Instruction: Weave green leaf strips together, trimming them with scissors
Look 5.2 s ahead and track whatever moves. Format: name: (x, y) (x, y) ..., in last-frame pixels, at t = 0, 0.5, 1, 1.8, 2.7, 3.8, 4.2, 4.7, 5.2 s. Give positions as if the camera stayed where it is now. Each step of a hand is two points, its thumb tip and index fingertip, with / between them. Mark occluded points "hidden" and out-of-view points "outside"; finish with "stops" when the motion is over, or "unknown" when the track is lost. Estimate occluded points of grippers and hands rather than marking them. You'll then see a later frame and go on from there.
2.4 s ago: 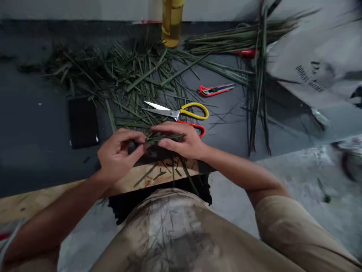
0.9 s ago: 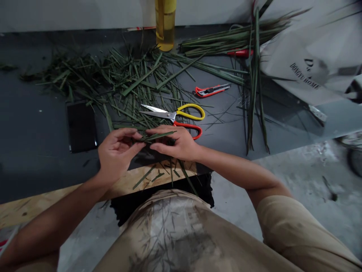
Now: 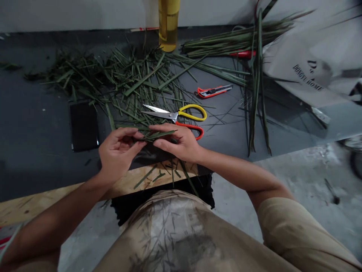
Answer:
woven green leaf piece: (149, 137) (152, 139) (153, 143) (152, 142) (153, 146) (154, 146) (148, 138) (149, 141) (151, 141)
left hand: (145, 142)/(136, 131) (145, 144)/(140, 137) (148, 148)/(144, 140) (147, 147)/(140, 139) (146, 148)/(143, 142) (146, 148)/(144, 141) (143, 140)/(133, 133) (149, 143)/(139, 138) (150, 145)/(141, 136)
right hand: (153, 145)/(146, 131) (152, 153)/(143, 129) (152, 152)/(143, 135) (153, 152)/(143, 132) (157, 147)/(146, 141) (155, 148)/(152, 147) (154, 142)/(162, 144) (153, 148)/(148, 145) (161, 145)/(151, 147)

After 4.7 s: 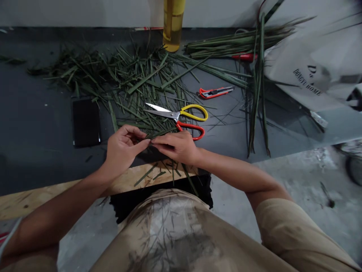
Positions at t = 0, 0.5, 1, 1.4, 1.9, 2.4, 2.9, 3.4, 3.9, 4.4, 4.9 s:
right hand: (155, 146)/(150, 142) (162, 143)/(152, 145) (156, 146)/(156, 145) (152, 145)/(152, 143) (153, 141)/(154, 141) (152, 147)/(152, 140) (154, 138)/(153, 140) (154, 144)/(152, 143) stops

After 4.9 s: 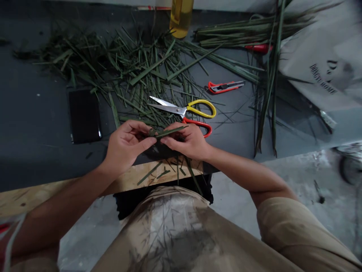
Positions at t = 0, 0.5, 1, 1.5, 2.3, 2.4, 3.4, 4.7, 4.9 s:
woven green leaf piece: (159, 134) (159, 134) (158, 133) (159, 132) (163, 126) (164, 125) (161, 127) (167, 116) (168, 113)
left hand: (156, 142)/(145, 132) (156, 139)/(145, 130) (155, 138)/(145, 131) (155, 136)/(148, 128) (105, 112)/(67, 80) (107, 112)/(63, 78) (101, 143)/(109, 148) (144, 124)/(146, 125) (133, 130)/(146, 113)
right hand: (161, 142)/(160, 140) (161, 141)/(159, 140) (160, 138)/(158, 139) (159, 137)/(157, 137) (167, 128)/(173, 137) (169, 127)/(172, 135) (165, 130)/(162, 132) (170, 113)/(173, 122) (170, 113)/(174, 121)

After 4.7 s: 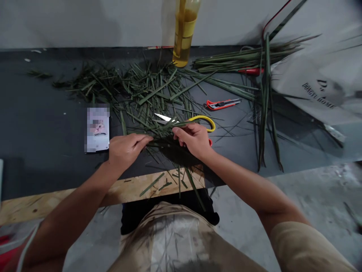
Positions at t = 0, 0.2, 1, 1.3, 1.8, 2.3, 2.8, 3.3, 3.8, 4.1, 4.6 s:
woven green leaf piece: (169, 129) (170, 127) (172, 126) (172, 124) (173, 124) (172, 127) (175, 122) (171, 125) (171, 126) (163, 138) (163, 142)
left hand: (150, 136)/(151, 137) (140, 141)/(151, 127) (105, 163)/(103, 146) (105, 161)/(104, 145) (99, 162)/(92, 154) (158, 144)/(162, 141) (155, 141)/(157, 141) (148, 141)/(147, 149) (144, 143)/(147, 151) (160, 151)/(152, 123) (160, 146)/(157, 143)
right hand: (172, 127)/(175, 135) (172, 127)/(176, 134) (175, 128)/(177, 134) (176, 125)/(179, 132) (177, 125)/(179, 132) (175, 128)/(177, 135) (178, 123)/(181, 132) (174, 127)/(176, 133) (172, 126)/(178, 134) (165, 142)/(172, 147) (166, 146)/(163, 145)

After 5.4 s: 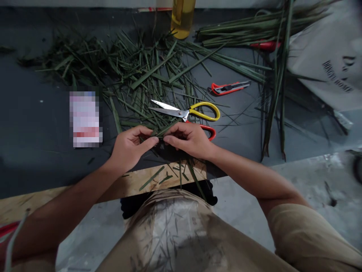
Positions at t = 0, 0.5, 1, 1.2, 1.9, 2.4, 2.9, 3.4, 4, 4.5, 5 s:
left hand: (160, 140)/(153, 137) (160, 141)/(155, 140) (159, 141)/(158, 141) (162, 142)/(156, 139) (157, 139)/(159, 137) (157, 139)/(159, 137) (158, 140)/(160, 140) (160, 146)/(156, 145) (157, 142)/(150, 142) (160, 144)/(153, 143) (162, 144)/(158, 132)
right hand: (163, 140)/(164, 140) (170, 133)/(167, 129) (167, 139)/(164, 132) (167, 138)/(168, 136) (165, 137)/(167, 134) (166, 140)/(165, 138) (161, 141)/(169, 140) (164, 144)/(167, 140) (166, 136)/(167, 134) (168, 133)/(170, 133) (172, 131)/(174, 130)

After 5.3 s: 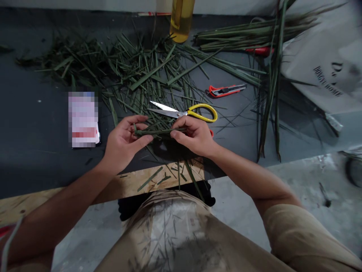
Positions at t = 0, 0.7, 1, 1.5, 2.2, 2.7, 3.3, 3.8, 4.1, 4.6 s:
woven green leaf piece: (154, 133) (140, 121) (140, 121) (142, 123) (164, 155) stops
left hand: (152, 137)/(146, 119) (142, 125)/(130, 120) (140, 126)/(130, 117) (142, 128)/(135, 120) (157, 160)/(164, 157) (157, 156)/(160, 154) (157, 162)/(156, 157) (160, 160)/(157, 158) (158, 158)/(163, 161) (161, 158)/(164, 159)
right hand: (169, 133)/(173, 134) (169, 130)/(168, 128) (168, 134)/(166, 132) (165, 137)/(167, 132) (169, 160)/(172, 155) (166, 158)/(172, 157) (167, 162)/(173, 160) (164, 173)/(168, 163) (163, 171)/(167, 157) (164, 164)/(167, 158)

